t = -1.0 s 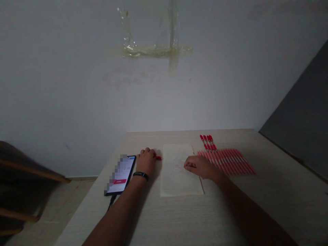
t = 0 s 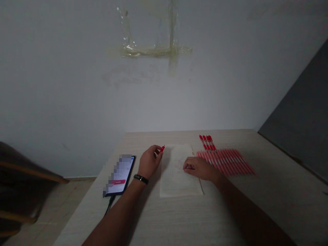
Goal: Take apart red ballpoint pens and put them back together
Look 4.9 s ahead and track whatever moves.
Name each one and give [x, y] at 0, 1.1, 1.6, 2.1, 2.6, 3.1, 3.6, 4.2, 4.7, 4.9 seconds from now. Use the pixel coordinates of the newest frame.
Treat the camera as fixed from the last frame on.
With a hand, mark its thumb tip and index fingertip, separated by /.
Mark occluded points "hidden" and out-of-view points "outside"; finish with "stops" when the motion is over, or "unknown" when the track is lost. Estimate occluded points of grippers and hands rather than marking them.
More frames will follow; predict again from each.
pen front barrel with red grip: [162, 149] [179, 162] stops
left hand: [162, 153]/[162, 150] [178, 166]/[177, 164] [178, 166]/[179, 167] [178, 166]/[177, 174] [176, 165]/[178, 167] stops
right hand: [186, 170]/[185, 170] [186, 159]/[188, 163] [184, 162]/[188, 168] [184, 163]/[186, 168] [185, 160]/[186, 163] [185, 162]/[185, 163] [186, 160]/[185, 160] [193, 161]/[190, 161] [186, 161]/[185, 162] [187, 161]/[187, 163]

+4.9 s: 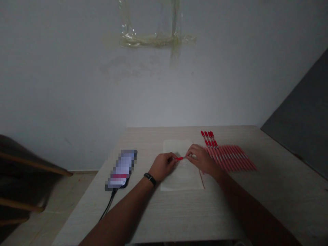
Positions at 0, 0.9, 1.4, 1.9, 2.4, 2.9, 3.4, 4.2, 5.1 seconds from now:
pen front barrel with red grip: [180, 159] [178, 157] [180, 159] [182, 157] [184, 158] [183, 155] [183, 156] [182, 156] [185, 153]
left hand: [178, 160]/[177, 162] [176, 159]/[175, 162] [177, 162]/[179, 163] [180, 161]/[179, 160] [185, 164]/[180, 166] [181, 159]/[182, 160] [179, 158]/[179, 159] stops

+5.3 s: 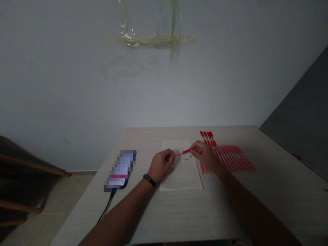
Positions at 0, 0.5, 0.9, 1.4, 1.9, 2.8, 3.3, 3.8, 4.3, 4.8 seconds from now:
pen front barrel with red grip: [187, 151] [189, 148] [183, 156] [180, 159] stops
red ink refill: [177, 154] [175, 152] [172, 149] [172, 152] [174, 153] [176, 159] [177, 160] [179, 160] stops
left hand: [174, 157]/[175, 159] [172, 154]/[172, 157] [171, 151]/[171, 155] [172, 158]/[172, 158] [172, 159]/[173, 159] [178, 160]/[181, 159] stops
right hand: [191, 151]/[191, 151] [194, 149]/[194, 150] [187, 157]/[187, 157] [184, 160]/[184, 158] [184, 159]/[184, 157] [185, 156]/[186, 158] [185, 158]/[186, 159] [185, 160]/[186, 160] stops

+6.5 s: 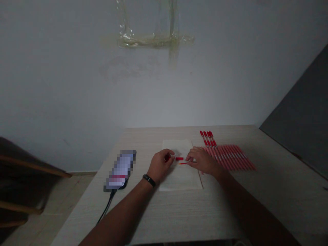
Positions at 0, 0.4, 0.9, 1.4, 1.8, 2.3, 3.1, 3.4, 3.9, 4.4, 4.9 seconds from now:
pen rear barrel with red clip: hidden hidden [174, 159] [172, 156] [171, 155] [172, 153] [171, 153] [172, 158] [175, 158] [182, 168] [187, 173]
left hand: [174, 158]/[174, 156] [175, 159]/[175, 157] [179, 161]/[180, 159] [178, 159]/[177, 154] [178, 158]/[177, 151] [177, 157]/[176, 150] [176, 156]/[175, 149] [179, 160]/[178, 156] [174, 162]/[178, 159] [184, 170]/[187, 169] [190, 176]/[193, 176]
right hand: [188, 163]/[188, 162] [189, 157]/[189, 159] [184, 160]/[184, 159] [183, 159]/[184, 159] [181, 161]/[183, 161] [181, 166]/[181, 162] [181, 162]/[182, 162] [183, 160]/[185, 161] [188, 162]/[187, 162] [191, 157]/[191, 158] [191, 158]/[191, 159]

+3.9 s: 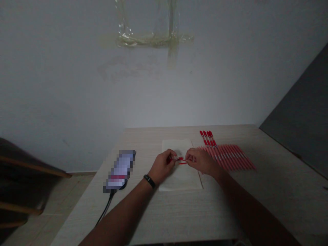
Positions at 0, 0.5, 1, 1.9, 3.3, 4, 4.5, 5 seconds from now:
pen rear barrel with red clip: [175, 158] [181, 167] [186, 173] [182, 175] stops
red pen click plunger: [187, 157] [188, 157] [186, 159] [184, 163] [189, 168] stops
left hand: [174, 162]/[177, 159] [183, 170]/[187, 169] [190, 176]/[193, 176] [180, 165]/[181, 167] [180, 165]/[180, 167] [166, 148]/[160, 157] stops
right hand: [188, 161]/[187, 162] [191, 157]/[191, 158] [191, 158]/[191, 159] [186, 165]/[186, 166] [191, 159]/[194, 162] [196, 145]/[205, 154] stops

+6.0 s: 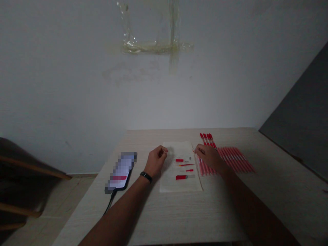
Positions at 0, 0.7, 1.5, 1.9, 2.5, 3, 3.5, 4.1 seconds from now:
pen rear barrel with red clip: [182, 177] [182, 177] [182, 177] [182, 177] [182, 177] [182, 177] [184, 177] [180, 166]
red pen click plunger: [190, 170] [190, 170] [189, 170] [187, 169] [186, 165] [184, 164] [190, 158] [191, 156]
left hand: [166, 154]/[167, 153] [170, 156]/[171, 154] [180, 172]/[182, 173] [180, 170]/[180, 171] [182, 168]/[182, 169] [184, 169]/[181, 167] [186, 180]/[187, 171] [181, 168]/[186, 165]
right hand: [197, 151]/[197, 155] [198, 154]/[197, 155] [192, 172]/[192, 169] [192, 169]/[191, 169] [189, 169]/[188, 168] [184, 167]/[184, 166] [191, 160]/[191, 160] [191, 158]/[192, 158]

